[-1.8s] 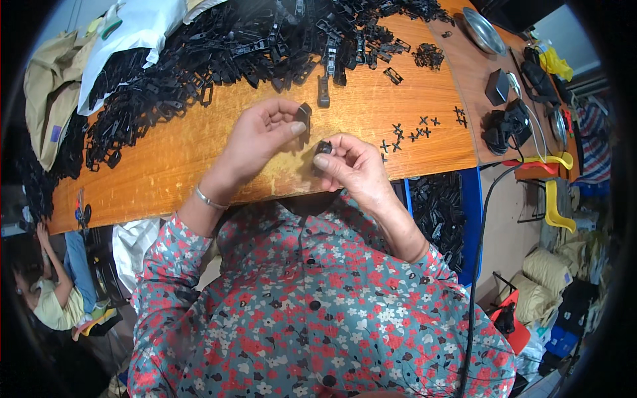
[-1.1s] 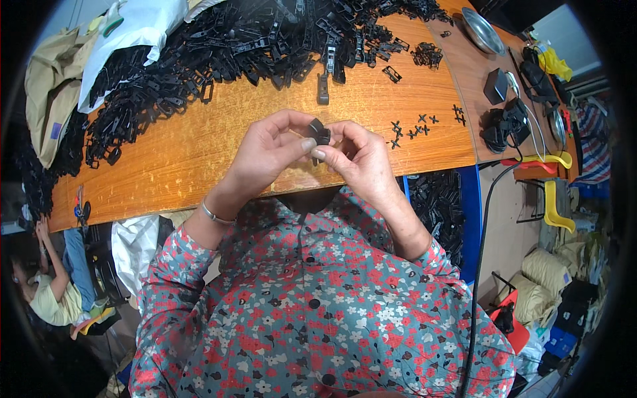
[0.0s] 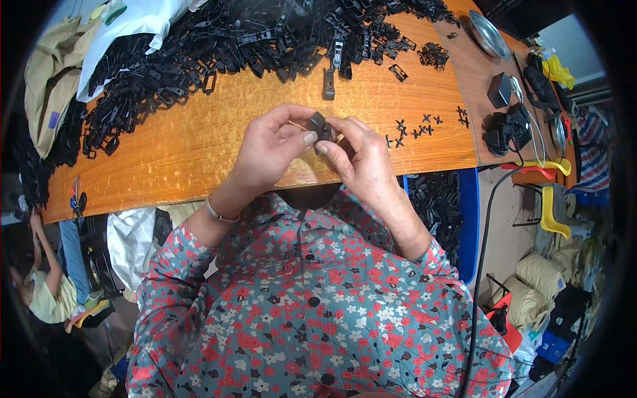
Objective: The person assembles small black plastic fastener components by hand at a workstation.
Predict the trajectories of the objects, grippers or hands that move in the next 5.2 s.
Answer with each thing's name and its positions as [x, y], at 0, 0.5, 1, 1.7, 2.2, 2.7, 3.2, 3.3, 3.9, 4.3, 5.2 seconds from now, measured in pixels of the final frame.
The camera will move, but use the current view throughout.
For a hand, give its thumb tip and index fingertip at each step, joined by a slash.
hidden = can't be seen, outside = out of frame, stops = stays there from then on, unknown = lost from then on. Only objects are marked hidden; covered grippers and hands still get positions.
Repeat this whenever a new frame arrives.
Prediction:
black plastic clip lever: [317, 123] [314, 124] [319, 128] [311, 132] [308, 149] hidden hidden hidden hidden hidden hidden
black plastic clip base: [325, 134] [326, 136] [331, 140] [325, 147] [318, 158] hidden hidden hidden hidden hidden hidden
left hand: [312, 137]/[315, 115] [320, 141]/[321, 115] [319, 140]/[324, 117] [311, 144]/[314, 123] [299, 124]/[311, 118] [310, 122]/[334, 143] [314, 133]/[333, 150] [314, 135]/[331, 150] [315, 133]/[330, 142] [313, 135]/[326, 137] [313, 135]/[322, 137]
right hand: [322, 148]/[326, 125] [320, 146]/[327, 123] [317, 151]/[323, 125] [310, 156]/[314, 133] [300, 163]/[299, 151] [288, 183]/[290, 167] [292, 175]/[291, 176] [291, 176]/[290, 177] [292, 169]/[290, 170] stops

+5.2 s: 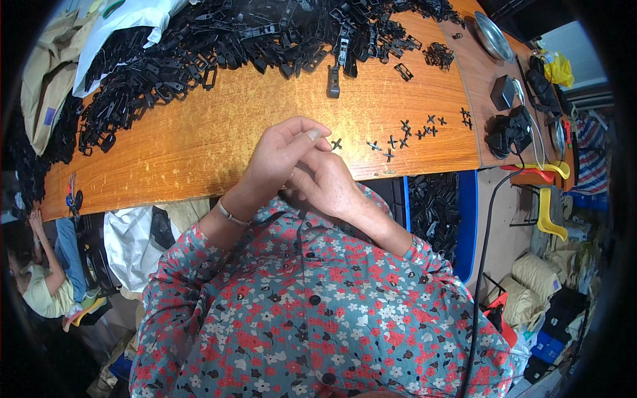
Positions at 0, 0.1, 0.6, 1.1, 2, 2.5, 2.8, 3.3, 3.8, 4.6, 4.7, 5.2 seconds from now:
black plastic clip lever: hidden hidden hidden hidden hidden [286, 154] [296, 160] [282, 179] [258, 178] hidden hidden hidden
black plastic clip base: hidden hidden hidden hidden hidden [298, 162] [301, 165] [290, 183] [264, 179] hidden hidden hidden
left hand: [317, 134]/[326, 136] [317, 133]/[325, 135] [314, 133]/[325, 134] [314, 132]/[324, 133] [311, 132]/[321, 131] [271, 99]/[321, 120] [291, 104]/[339, 134] [284, 129]/[320, 152] [248, 167]/[262, 169] [149, 212]/[162, 211] [139, 224]/[145, 221] [146, 159]/[141, 152]
right hand: [289, 168]/[290, 166] [289, 168]/[290, 165] [287, 176]/[289, 165] [288, 176]/[290, 166] [286, 176]/[290, 164] [290, 165]/[286, 172] [292, 166]/[285, 177] [276, 190]/[278, 201] [257, 185]/[259, 198] [228, 232]/[222, 224] [240, 227]/[233, 220] [273, 192]/[265, 186]

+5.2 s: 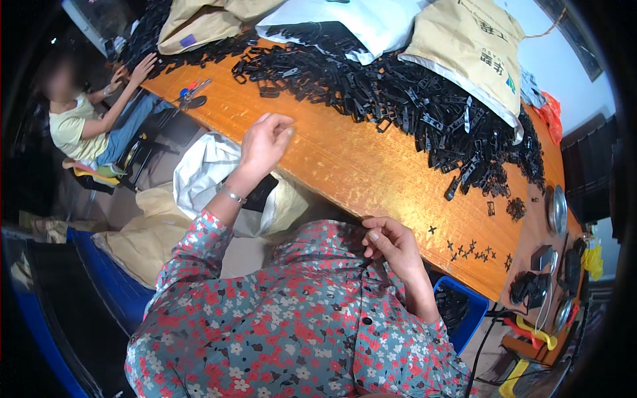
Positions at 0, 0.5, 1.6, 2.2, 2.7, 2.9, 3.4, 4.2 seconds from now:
black plastic slotted insert: [491, 208] [491, 208] [490, 211] [456, 213] [410, 214] [412, 214] [411, 218] [392, 205]
black plastic loop frame: [269, 92] [284, 97] [404, 192] [396, 198] [396, 201] [396, 202] [393, 202] [391, 202]
left hand: [289, 133]/[288, 124] [284, 106]/[283, 92] [387, 189]/[394, 180] [386, 190]/[387, 186] [381, 206]/[391, 194] [379, 207]/[391, 193] [374, 206]/[385, 193] [376, 208]/[386, 193]
right hand: [371, 234]/[365, 225] [394, 236]/[386, 228] [499, 211]/[503, 209] [457, 217]/[460, 219] [418, 219]/[423, 212] [422, 217]/[422, 208] [415, 220]/[418, 212] [399, 208]/[401, 204]

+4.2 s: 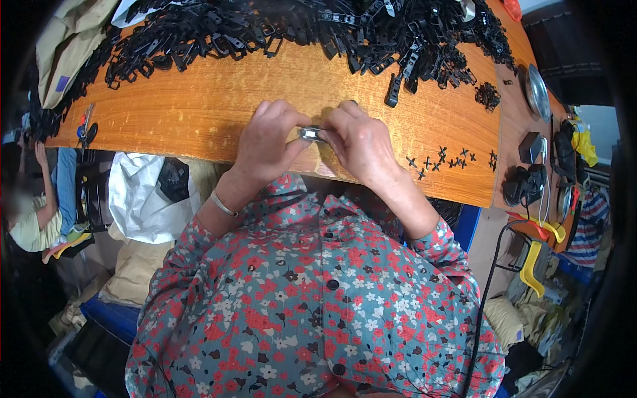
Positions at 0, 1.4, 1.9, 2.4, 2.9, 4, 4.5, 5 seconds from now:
black plastic slotted insert: [315, 134] [397, 167] [404, 149] [397, 121] [392, 117] [379, 143] hidden hidden
black plastic loop frame: [310, 133] [364, 162] [368, 142] [375, 116] [376, 113] [363, 142] [337, 155] [309, 170]
black plastic clip lever: [393, 91] [392, 88] [381, 94] [360, 111] [363, 108] [366, 127] [338, 147] [309, 167]
left hand: [302, 142]/[305, 122] [386, 106]/[380, 87] [358, 95]/[361, 84] [361, 121]/[362, 111] [356, 113]/[362, 103] [352, 114]/[361, 108] [373, 126]/[384, 138] [305, 120]/[319, 127]
right hand: [327, 134]/[328, 128] [382, 162]/[359, 156] [382, 150]/[365, 136] [387, 128]/[371, 116] [381, 124]/[376, 110] [348, 144]/[352, 129] [326, 166]/[322, 152] [315, 176]/[305, 169]

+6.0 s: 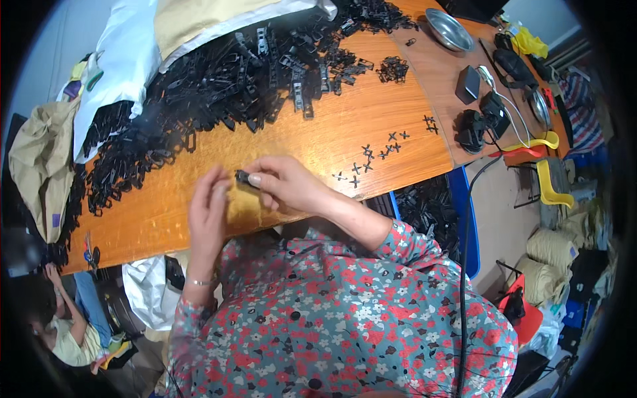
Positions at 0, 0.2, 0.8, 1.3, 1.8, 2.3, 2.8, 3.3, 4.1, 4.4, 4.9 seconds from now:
black plastic loop frame: [245, 178] [278, 166] [276, 153] [277, 149] [279, 149] [281, 148] [281, 150] [284, 149] [299, 172] [292, 180] [290, 185]
black plastic slotted insert: hidden hidden [339, 86] [344, 102] [342, 112] [341, 112] [331, 119] [292, 152] [304, 170] [296, 178] [294, 182]
black plastic slotted insert: hidden hidden hidden [342, 107] [338, 119] [336, 117] [293, 153] stops
left hand: [214, 191]/[218, 177] [266, 158]/[282, 146] [277, 155]/[282, 154] [282, 157]/[285, 154] [276, 152]/[284, 152] [279, 154]/[285, 152] [280, 157]/[283, 152] [289, 161]/[288, 142] [268, 147]/[273, 137] [249, 127]/[256, 116] [258, 153]/[266, 141]
right hand: [254, 178]/[252, 181] [285, 159]/[274, 170] [334, 92]/[346, 80] [348, 108]/[354, 105] [348, 116]/[353, 110] [348, 113]/[352, 113] [340, 119]/[342, 114] [298, 154]/[299, 146] [300, 175]/[296, 176] [293, 181]/[290, 180] [289, 187]/[290, 187]

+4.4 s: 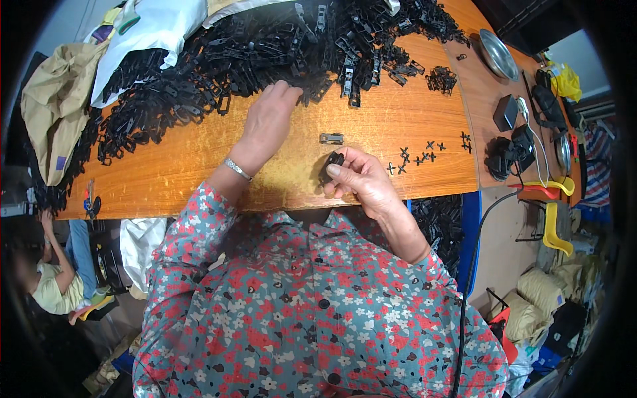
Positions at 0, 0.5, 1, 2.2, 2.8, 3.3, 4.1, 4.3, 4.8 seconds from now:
black plastic loop frame: [331, 166] [327, 170] [325, 173] [328, 154] [329, 165] [322, 181] [300, 191] [282, 194] [261, 211]
black plastic slotted insert: [333, 164] [329, 168] [327, 171] [328, 152] [329, 164] hidden hidden hidden hidden
black plastic clip lever: hidden [307, 126] [314, 132] [315, 148] [317, 155] [309, 167] [296, 188] [274, 190] [255, 214]
left hand: [291, 102]/[300, 93] [295, 131]/[306, 120] [304, 133]/[311, 125] [312, 161]/[313, 140] [321, 173]/[321, 149] [311, 179]/[313, 161] [286, 146]/[312, 152] [253, 143]/[272, 144] [233, 174]/[251, 175]
right hand: [330, 167]/[325, 165] [323, 172]/[323, 172] [321, 177]/[320, 175] [321, 169]/[327, 156] [320, 177]/[335, 164] [303, 185]/[313, 163] [289, 200]/[284, 195] [279, 206]/[271, 199] [262, 216]/[262, 222]

